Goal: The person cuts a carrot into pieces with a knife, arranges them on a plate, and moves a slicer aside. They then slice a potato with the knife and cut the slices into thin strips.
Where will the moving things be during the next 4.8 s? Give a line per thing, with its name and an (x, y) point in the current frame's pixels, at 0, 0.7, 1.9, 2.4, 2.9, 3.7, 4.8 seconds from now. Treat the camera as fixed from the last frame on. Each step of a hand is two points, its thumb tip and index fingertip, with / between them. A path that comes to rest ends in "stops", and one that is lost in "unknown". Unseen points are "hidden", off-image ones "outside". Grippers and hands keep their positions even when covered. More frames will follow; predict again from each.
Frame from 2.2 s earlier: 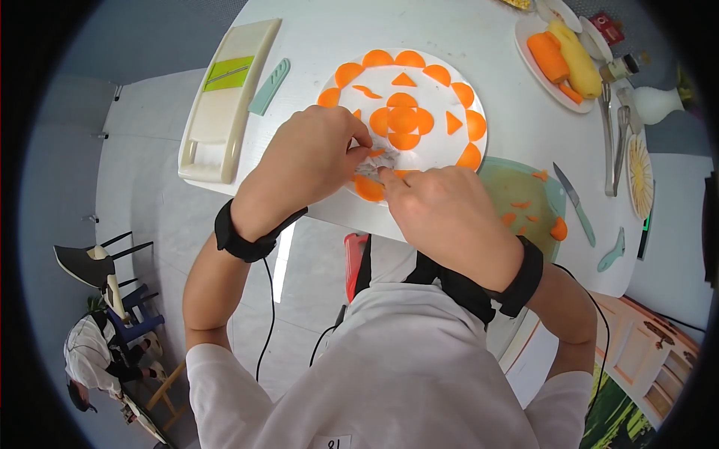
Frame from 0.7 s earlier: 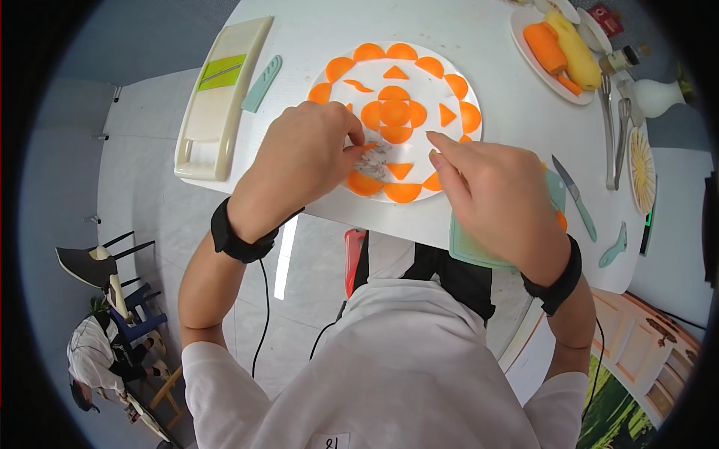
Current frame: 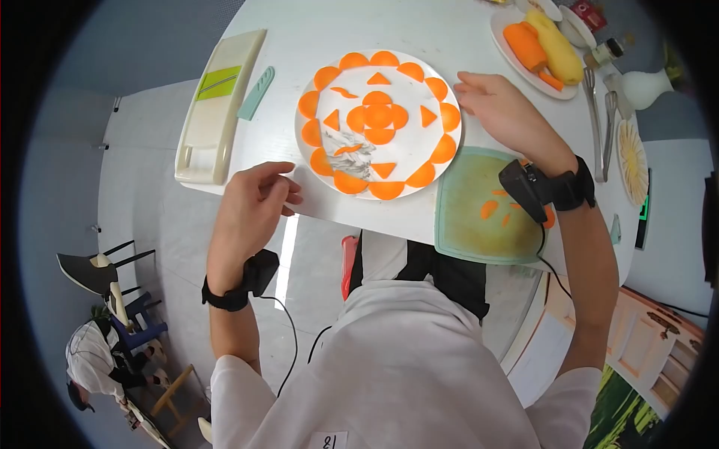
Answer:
white plate with carrot pattern: (379, 125) (351, 126) stops
wavy carrot sliver: (348, 149) (348, 149) (348, 149) (319, 105) stops
wavy carrot sliver: (344, 92) (344, 92) (344, 92) (344, 92) (344, 92) (376, 87) (377, 92)
left hand: (280, 182)/(290, 169) (243, 107)/(261, 98) (293, 106)/(305, 96) (309, 107)/(317, 103) stops
right hand: (469, 95)/(471, 103) (470, 125)/(469, 96) (441, 85)/(435, 77) (438, 88)/(431, 79) (438, 91)/(429, 80) (401, 76)/(385, 78) (384, 90)/(382, 87)

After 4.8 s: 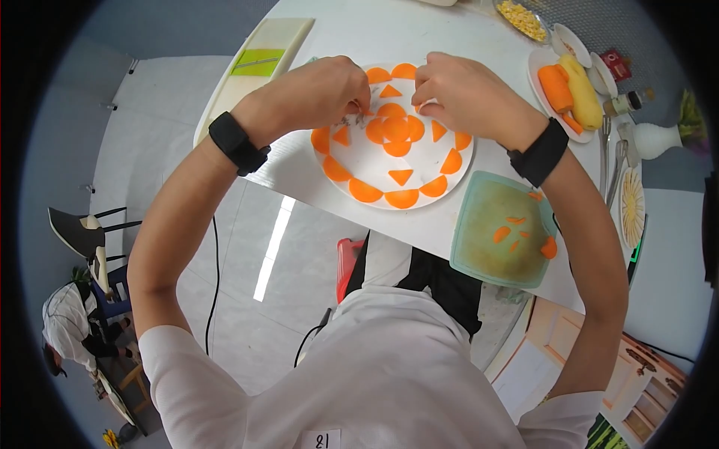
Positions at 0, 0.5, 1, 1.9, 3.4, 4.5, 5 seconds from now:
left hand: (353, 107)/(362, 106) (359, 125)/(365, 116) (350, 107)/(358, 96) (357, 109)/(362, 106) (348, 96)/(357, 91) (354, 104)/(359, 105) (352, 105)/(361, 100)
right hand: (427, 107)/(426, 102) (432, 133)/(424, 117) (438, 121)/(428, 109) (432, 94)/(431, 94) (445, 77)/(441, 79) (433, 95)/(436, 95) (432, 94)/(433, 95)

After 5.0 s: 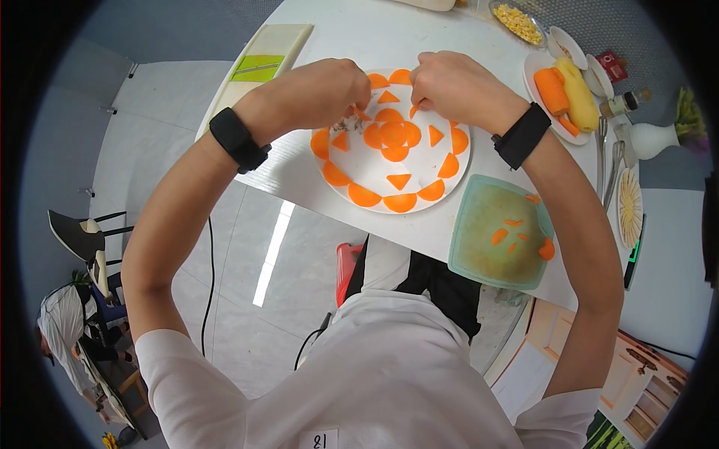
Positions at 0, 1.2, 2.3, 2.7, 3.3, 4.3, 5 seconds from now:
wavy carrot sliver: (361, 114) (362, 112) (385, 118) stops
small carrot sliver: (510, 222) (510, 222) (510, 222) (510, 222) (510, 221) (477, 238) (471, 248)
small carrot sliver: (511, 248) (511, 248) (511, 248) (511, 248) (511, 248) (511, 248) (492, 254)
left hand: (348, 109)/(357, 104) (345, 104)/(352, 108) (352, 211)/(355, 205) (380, 237)/(371, 239) (506, 232)/(502, 222) (470, 244)/(479, 236) (451, 256)/(440, 253)
right hand: (427, 98)/(428, 98) (378, 114)/(375, 113) (549, 152)/(543, 153) (552, 218)/(546, 215) (528, 230)/(527, 229) (537, 200)/(540, 201) (502, 263)/(502, 255)

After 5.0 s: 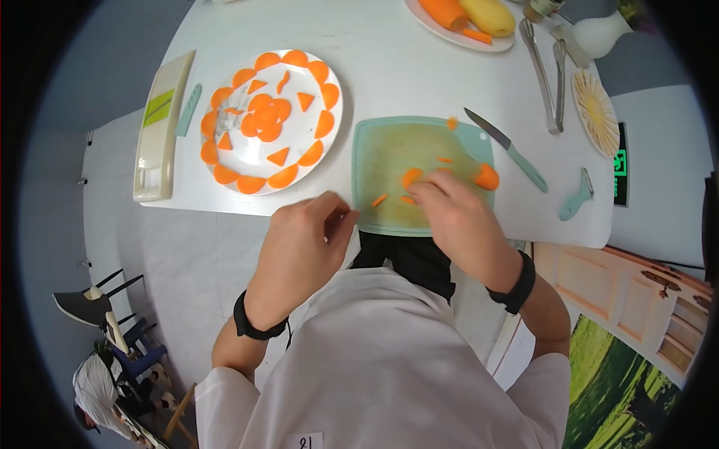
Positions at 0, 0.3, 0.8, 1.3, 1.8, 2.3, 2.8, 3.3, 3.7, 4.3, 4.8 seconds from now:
small carrot sliver: (408, 201) (405, 202) (405, 202) (405, 202) (406, 202) (405, 202) (405, 202) (402, 208) (402, 211) (404, 208) (410, 217)
left hand: (349, 217)/(338, 217) (240, 221)/(243, 210) (202, 195)/(220, 174) (181, 95)/(202, 119) (371, 222)/(370, 207) (374, 214)/(375, 204) (376, 211)/(376, 203) (374, 209)/(375, 201) stops
right hand: (425, 209)/(418, 199) (426, 145)/(411, 136) (286, 39)/(326, 64) (314, 108)/(358, 88) (419, 203)/(424, 196) (417, 208)/(423, 207) (414, 210)/(419, 204) (414, 213)/(417, 208) (416, 217)/(417, 213) (412, 212)/(422, 217) (418, 216)/(415, 212)

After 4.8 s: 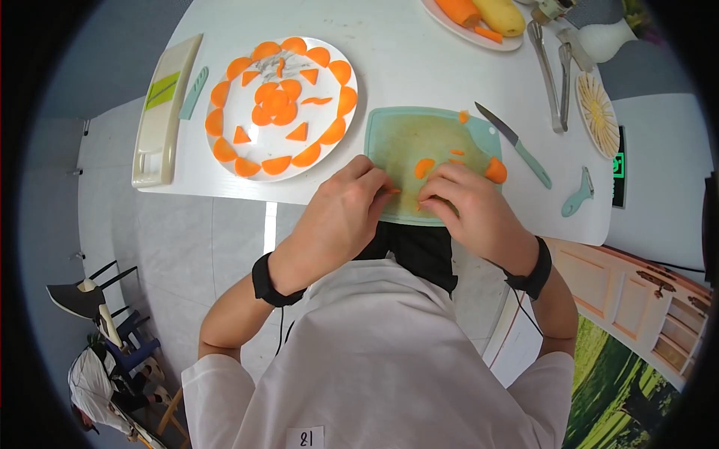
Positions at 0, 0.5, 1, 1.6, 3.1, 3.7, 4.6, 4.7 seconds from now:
small carrot sliver: (422, 205) (423, 208) (410, 205) (410, 195) (436, 182) (437, 181) hidden hidden
small carrot sliver: (457, 152) (457, 152) (457, 152) (457, 152) (457, 152) (459, 149) (424, 192) (422, 192)
left hand: (383, 197)/(385, 188) (387, 197)/(388, 189) (391, 198)/(392, 190) (398, 209)/(403, 201) (391, 202)/(403, 192) stops
right hand: (431, 204)/(428, 200) (435, 215)/(439, 208) (419, 211)/(425, 204) (415, 190)/(412, 190) (455, 183)/(452, 181) (473, 155)/(473, 151) (441, 198)/(442, 193) (435, 198)/(438, 193)

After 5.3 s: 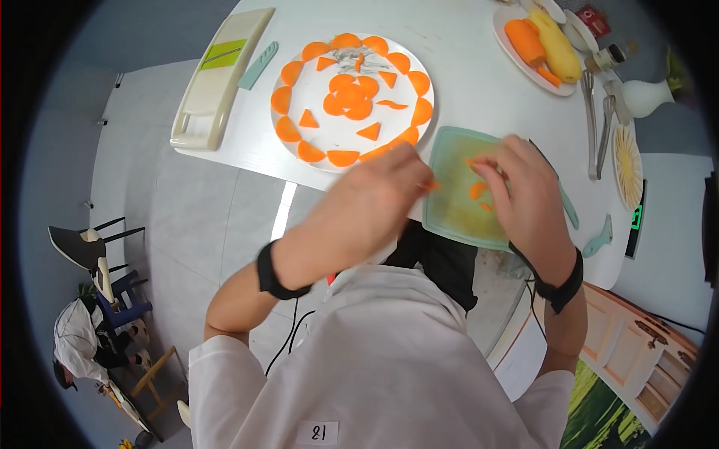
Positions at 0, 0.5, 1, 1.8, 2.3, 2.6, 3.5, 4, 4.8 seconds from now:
small carrot sliver: (433, 185) (299, 88) (300, 91) (304, 92) (305, 93) (302, 92) (307, 91) (307, 91) (300, 91)
small carrot sliver: (472, 163) (315, 80) (309, 90) stops
left hand: (417, 192)/(423, 183) (291, 86)/(293, 84) (293, 89)/(298, 86) (292, 89)/(296, 89) (293, 92)/(297, 89) (284, 77)/(290, 72) (295, 94)/(298, 90) (293, 94)/(299, 90) (285, 84)/(286, 80)
right hand: (483, 169)/(486, 167) (340, 79)/(337, 77) (329, 80)/(325, 83) (327, 79)/(321, 79) (325, 81)/(322, 79) (327, 65)/(326, 65) (326, 83)/(323, 81) (330, 82)/(324, 83) (335, 59)/(338, 56)

